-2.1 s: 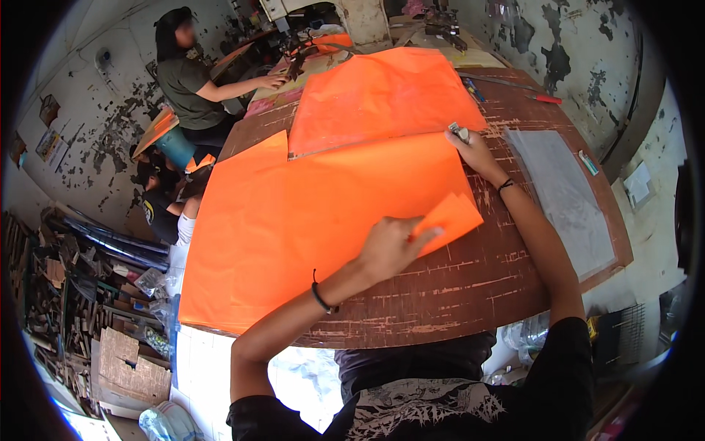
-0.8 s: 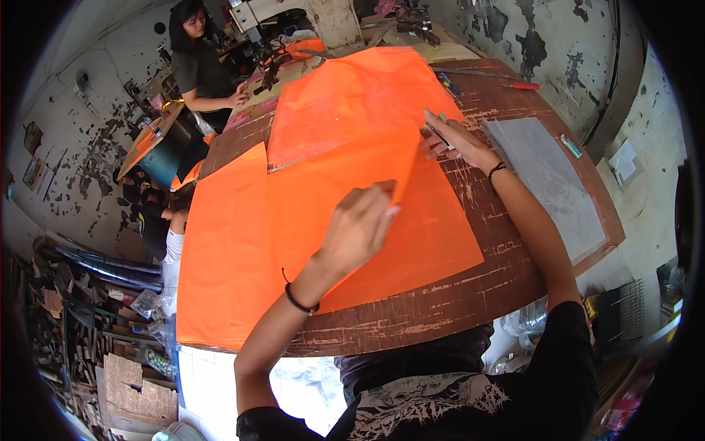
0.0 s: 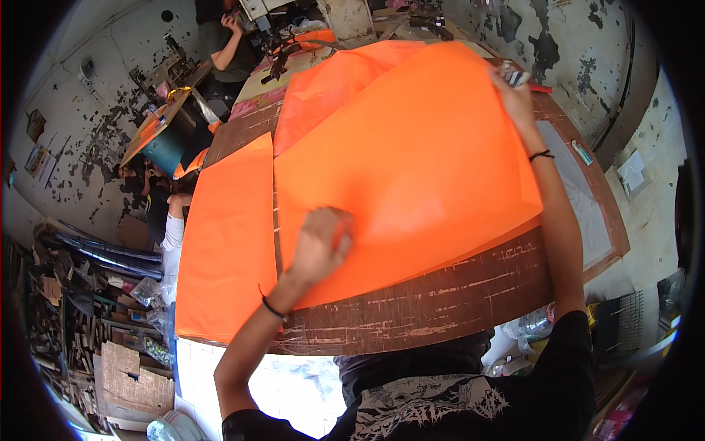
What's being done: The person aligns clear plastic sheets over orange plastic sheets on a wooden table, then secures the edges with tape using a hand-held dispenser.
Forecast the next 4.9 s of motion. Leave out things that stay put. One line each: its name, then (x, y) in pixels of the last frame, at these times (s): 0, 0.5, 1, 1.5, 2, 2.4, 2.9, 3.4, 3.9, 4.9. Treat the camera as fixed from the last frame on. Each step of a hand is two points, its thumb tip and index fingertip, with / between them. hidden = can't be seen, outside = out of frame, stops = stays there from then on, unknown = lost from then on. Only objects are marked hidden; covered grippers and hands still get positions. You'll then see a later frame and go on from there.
orange plastic sheet: (413, 171) (450, 164) (458, 158) (454, 159) (456, 158) (451, 156) (456, 159) (456, 159) (434, 156) (461, 202)
orange plastic sheet: (391, 248) (374, 241) (343, 219) (255, 232) (241, 234) (241, 234) (241, 234) (239, 239) (227, 237) (227, 237)
small metal stapler with cream tips: (513, 75) (559, 115) (565, 124) (560, 123) (559, 123) (555, 120) (558, 122) (557, 123) (534, 116) (564, 130)
left hand: (345, 231)/(347, 216) (314, 171)/(287, 156) (270, 153)/(265, 152) (175, 269)/(176, 265) (223, 311)/(204, 298) (353, 380)/(366, 343) (303, 254)/(280, 231) (259, 230)/(233, 208) (353, 205)/(328, 171) (359, 173)/(341, 148)
right hand: (489, 68)/(497, 76) (542, 111)/(544, 119) (547, 119)/(547, 123) (545, 120)/(545, 125) (545, 118)/(547, 128) (546, 119)/(547, 126) (545, 120)/(544, 125) (544, 121)/(544, 126) (524, 116)/(531, 126) (552, 135)/(549, 123)

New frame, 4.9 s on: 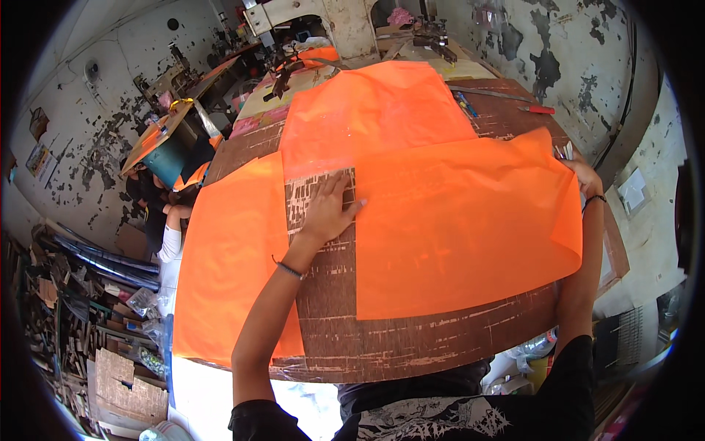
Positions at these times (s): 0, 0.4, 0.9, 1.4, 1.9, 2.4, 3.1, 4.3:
orange plastic sheet: (463, 226) (458, 221) (463, 206) (446, 200) (380, 262) (391, 259) stops
clear plastic sheet: (582, 249) (582, 249) (582, 249) (582, 249) (582, 249) (582, 249) (556, 205) (464, 248)
small metal stapler with cream tips: (566, 152) (559, 150) (566, 115) (579, 87) (507, 174) (520, 222) (559, 228) (472, 225)
left hand: (362, 199)/(344, 172) (358, 176)/(341, 156) (389, 207)/(368, 172) (348, 191)/(343, 188) (322, 249)/(313, 218) (361, 270)/(353, 223) (411, 274)/(419, 229) (423, 188)/(413, 178)
right hand: (554, 157)/(551, 145) (552, 151)/(550, 153) (552, 119)/(559, 119) (558, 92)/(566, 93) (496, 188)/(501, 179) (513, 226)/(522, 220) (553, 225)/(560, 221) (462, 230)/(470, 222)

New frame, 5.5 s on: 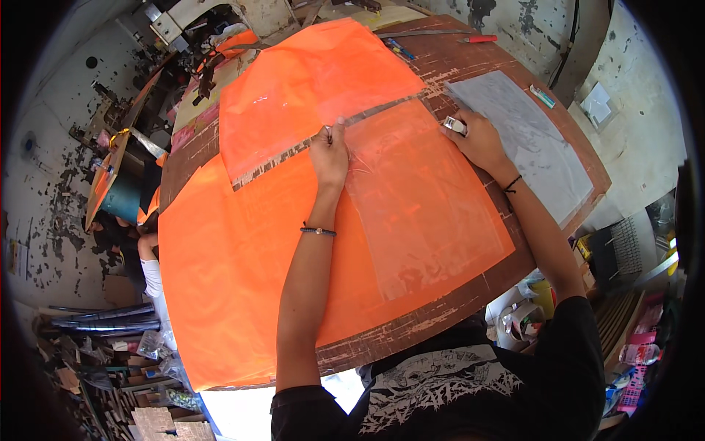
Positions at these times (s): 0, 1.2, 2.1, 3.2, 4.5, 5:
clear plastic sheet: (424, 198) (425, 203) (438, 192) (427, 199) (424, 191) (427, 197)
small metal stapler with cream tips: (455, 127) (455, 131) (500, 104) (518, 120) stops
left hand: (340, 115)/(345, 136) (364, 143)/(330, 113) (372, 131)/(364, 118) (370, 123)/(361, 120) (366, 115)/(349, 105) (359, 131)/(353, 129)
right hand: (446, 126)/(456, 120) (444, 136)/(454, 125) (486, 102)/(499, 95) (435, 144)/(455, 147) (415, 98)/(420, 84) (437, 132)/(436, 122)

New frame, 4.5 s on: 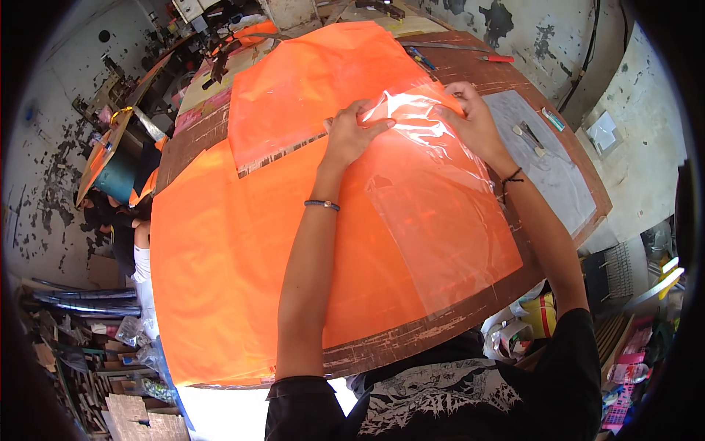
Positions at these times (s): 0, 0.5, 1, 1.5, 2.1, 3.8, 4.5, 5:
orange plastic sheet: (369, 226) (371, 236) (374, 234) (365, 224) (353, 220) (361, 257) (364, 255) (355, 252)
clear plastic sheet: (438, 198) (439, 207) (436, 209) (438, 205) (439, 195) (427, 206) (477, 159) (422, 222)
left hand: (387, 117)/(369, 106) (377, 133)/(370, 130) (373, 126)/(366, 130) (287, 164)/(271, 159) (207, 184)/(218, 178) (367, 124)/(351, 118) (354, 154)/(357, 158) (375, 176)/(359, 132)
right hand: (437, 106)/(444, 94) (454, 142)/(453, 133) (453, 143)/(447, 135) (454, 137)/(449, 129) (459, 127)/(452, 119) (464, 170)/(470, 163) (474, 159)/(481, 149) (484, 259)/(490, 228)

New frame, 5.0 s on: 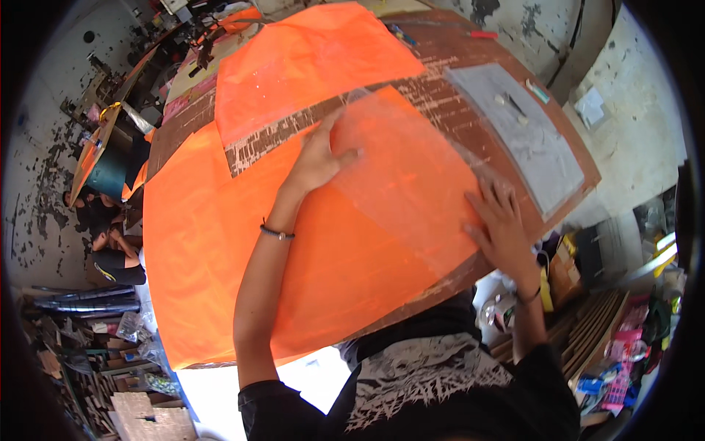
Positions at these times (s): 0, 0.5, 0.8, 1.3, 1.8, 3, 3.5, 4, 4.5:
orange plastic sheet: (342, 226) (342, 226) (342, 226) (342, 226) (342, 226) (350, 211) (354, 217) (357, 210) (361, 218)
clear plastic sheet: (408, 187) (424, 198) (415, 199) (416, 199) (411, 198) (415, 184) (414, 187) (418, 186) (417, 195)
left hand: (361, 144)/(345, 103) (402, 150)/(384, 108) (404, 117)/(399, 102) (383, 111)/(362, 97) (375, 104)/(358, 98) (375, 89)/(367, 100) (371, 86)/(360, 103) (363, 80)/(361, 97) (359, 76)/(363, 89)
right hand: (472, 224)/(477, 193) (492, 222)/(498, 197) (484, 223)/(486, 197) (487, 219)/(490, 198) (473, 205)/(471, 186) (427, 123)/(429, 125) (424, 121)/(439, 135) (456, 160)/(473, 164) (495, 215)/(499, 219)

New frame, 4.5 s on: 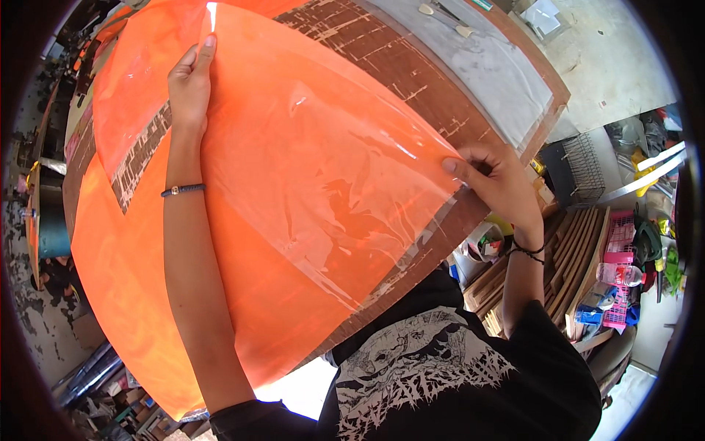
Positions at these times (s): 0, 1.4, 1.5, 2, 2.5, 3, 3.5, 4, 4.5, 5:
orange plastic sheet: (264, 215) (263, 206) (258, 209) (248, 194) (248, 198) (263, 207) (271, 229) (266, 238) (266, 240) (265, 235)
clear plastic sheet: (325, 165) (337, 161) (324, 157) (312, 151) (312, 150) (333, 165) (348, 206) stops
left hand: (210, 33)/(223, 46) (207, 39)/(217, 54) (212, 37)/(218, 57) (220, 42)/(214, 70) (219, 40)/(218, 66) (232, 31)/(225, 60) (276, 62)/(261, 69) (221, 103)/(215, 112) (204, 99)/(205, 106) (209, 117)/(206, 121)
right hand: (446, 164)/(452, 166) (456, 180)/(457, 184) (457, 180)/(458, 185) (459, 173)/(460, 177) (459, 172)/(461, 177) (469, 214)/(468, 220) (472, 241)/(463, 251) (471, 239)/(463, 248) (475, 237)/(466, 245) (475, 234)/(465, 242)

